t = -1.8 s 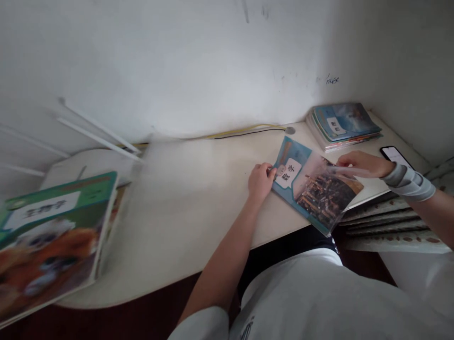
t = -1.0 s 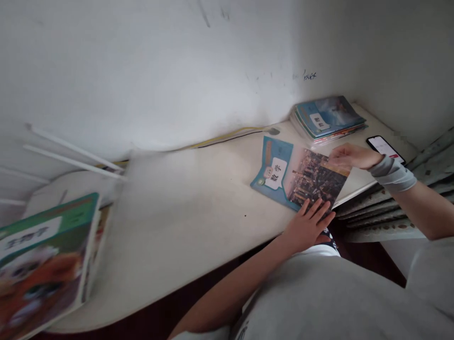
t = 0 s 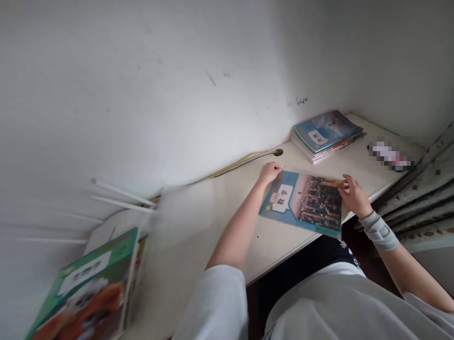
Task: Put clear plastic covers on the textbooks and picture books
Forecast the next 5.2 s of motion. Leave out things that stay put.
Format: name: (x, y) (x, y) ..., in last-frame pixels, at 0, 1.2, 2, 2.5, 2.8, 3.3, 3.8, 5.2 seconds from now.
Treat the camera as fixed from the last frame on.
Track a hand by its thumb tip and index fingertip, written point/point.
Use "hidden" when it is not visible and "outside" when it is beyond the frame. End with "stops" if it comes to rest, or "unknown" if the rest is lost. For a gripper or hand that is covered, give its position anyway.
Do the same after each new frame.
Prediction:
blue math textbook in clear cover: (302, 200) (269, 210) (270, 211) (261, 200) (263, 199) (258, 194) (250, 192) (279, 217)
left hand: (280, 169)/(279, 172) (281, 205)/(275, 193) (284, 210)/(280, 196) (271, 196)/(266, 186) (247, 196)/(241, 191) (237, 195)/(234, 191) (239, 193)/(240, 190) (251, 200)/(252, 204)
right hand: (339, 189)/(341, 176) (272, 202)/(271, 190) (285, 211)/(275, 201) (277, 196)/(273, 183) (286, 183)/(284, 173) (284, 181)/(283, 173) (265, 183)/(264, 178) (305, 174)/(304, 176)

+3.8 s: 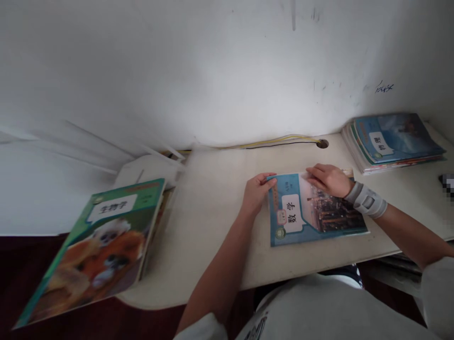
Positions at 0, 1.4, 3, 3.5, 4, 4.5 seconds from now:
blue math textbook in clear cover: (315, 207) (324, 229) (387, 179) (392, 154) (396, 133) (407, 140)
left hand: (277, 181)/(276, 176) (283, 190)/(282, 195) (292, 199)/(293, 200) (291, 197)/(291, 199) (291, 196)/(292, 199) (249, 191)/(235, 185)
right hand: (309, 181)/(306, 172) (351, 184)/(348, 184) (444, 188)/(438, 191) unknown

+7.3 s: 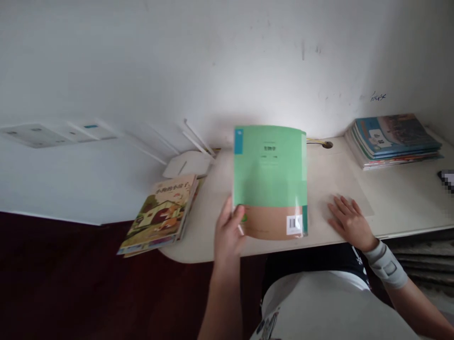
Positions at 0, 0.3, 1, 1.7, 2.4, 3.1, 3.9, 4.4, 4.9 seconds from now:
green biology textbook with monkeys: (270, 182) (277, 195) (279, 192) (279, 192) (290, 190) (293, 190) (295, 196) (298, 198) (297, 199)
clear plastic book cover: (312, 184) (307, 187) (306, 189) (303, 190) (308, 187) (310, 187) (310, 192) (310, 195) (309, 196)
left hand: (243, 206)/(237, 190) (257, 207)/(255, 198) (257, 208)/(253, 200) (278, 213)/(262, 191) (334, 212)/(337, 206) (339, 212)/(342, 200) (342, 215)/(342, 208) (343, 223)/(345, 213) (342, 225)/(345, 216)
right hand: (331, 219)/(329, 206) (331, 219)/(329, 206) (332, 219)/(329, 205) (333, 219)/(330, 205) (353, 207)/(349, 192) (348, 207)/(347, 194) (348, 206)/(347, 194) (341, 170)/(339, 167) (334, 167)/(336, 165)

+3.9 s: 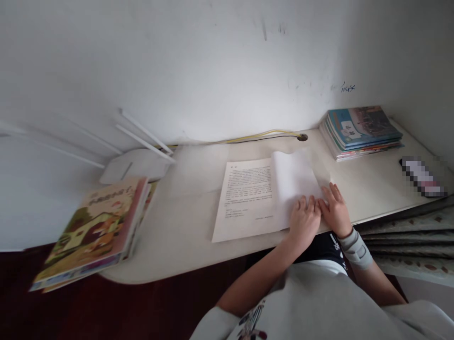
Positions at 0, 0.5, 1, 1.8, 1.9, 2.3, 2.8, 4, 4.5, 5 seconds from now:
green biology textbook with monkeys: (270, 195) (273, 197) (273, 198) (274, 199) (276, 198) (276, 198) (282, 198) (288, 195) stops
left hand: (316, 210)/(317, 202) (318, 218)/(319, 207) (317, 219)/(320, 210) (323, 217)/(330, 207) (325, 216)/(332, 206) (299, 223)/(312, 209) (312, 220)/(323, 210) (320, 223)/(323, 203) (242, 207)/(237, 191) (238, 210)/(240, 199)
right hand: (322, 200)/(322, 188) (315, 164)/(314, 161) (309, 161)/(311, 159) (330, 192)/(333, 178) (329, 194)/(333, 179) (329, 192)/(332, 179) (328, 193)/(333, 179) (338, 189)/(341, 176) (293, 211)/(292, 194) (297, 200)/(294, 189)

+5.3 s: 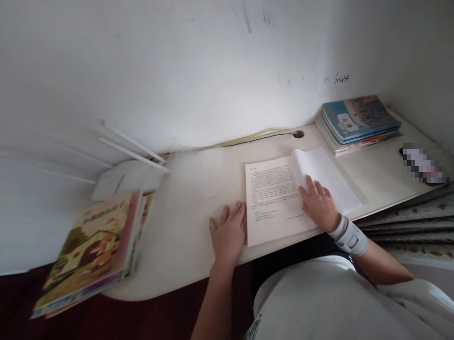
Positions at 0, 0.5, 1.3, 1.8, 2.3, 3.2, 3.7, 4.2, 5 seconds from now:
green biology textbook with monkeys: (295, 194) (297, 194) (285, 201) (294, 198) (295, 198) (296, 197) (298, 195) (303, 192) (320, 188)
left hand: (241, 218)/(246, 205) (251, 210)/(256, 198) (250, 233)/(253, 220) (243, 229)/(244, 210) (243, 226)/(244, 211) (245, 225)/(245, 211) (245, 213)/(245, 204) (268, 195)/(272, 192) (303, 207)/(291, 189)
right hand: (306, 199)/(300, 188) (303, 201)/(298, 188) (294, 206)/(288, 194) (299, 201)/(294, 192) (300, 192)/(294, 181) (301, 189)/(296, 177) (304, 205)/(299, 193) (302, 204)/(297, 194) (341, 183)/(339, 171)

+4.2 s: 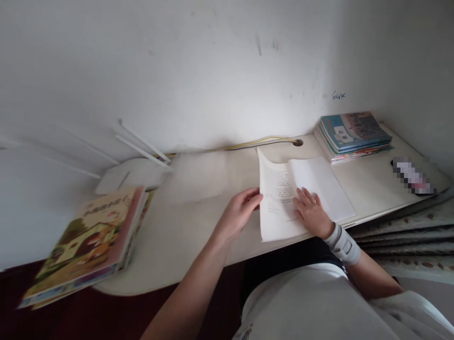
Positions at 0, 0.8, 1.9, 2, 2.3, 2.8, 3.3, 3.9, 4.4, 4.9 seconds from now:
green biology textbook with monkeys: (298, 196) (315, 194) (312, 193) (311, 194) (312, 192) (309, 191) (296, 195) stops
left hand: (265, 196)/(269, 194) (298, 212)/(287, 194) (297, 214)/(286, 199) (296, 213)/(287, 198) (291, 212)/(282, 197) (264, 214)/(259, 200) (257, 217)/(254, 199) (256, 219)/(260, 203) (256, 212)/(260, 200) (255, 214)/(259, 200)
right hand: (297, 209)/(293, 199) (335, 190)/(334, 179) (333, 192)/(331, 180) (333, 192)/(326, 178) (304, 207)/(300, 183) (280, 210)/(279, 192) (262, 215)/(261, 198) (269, 187)/(269, 170) (266, 180)/(265, 163) (264, 180)/(264, 169)

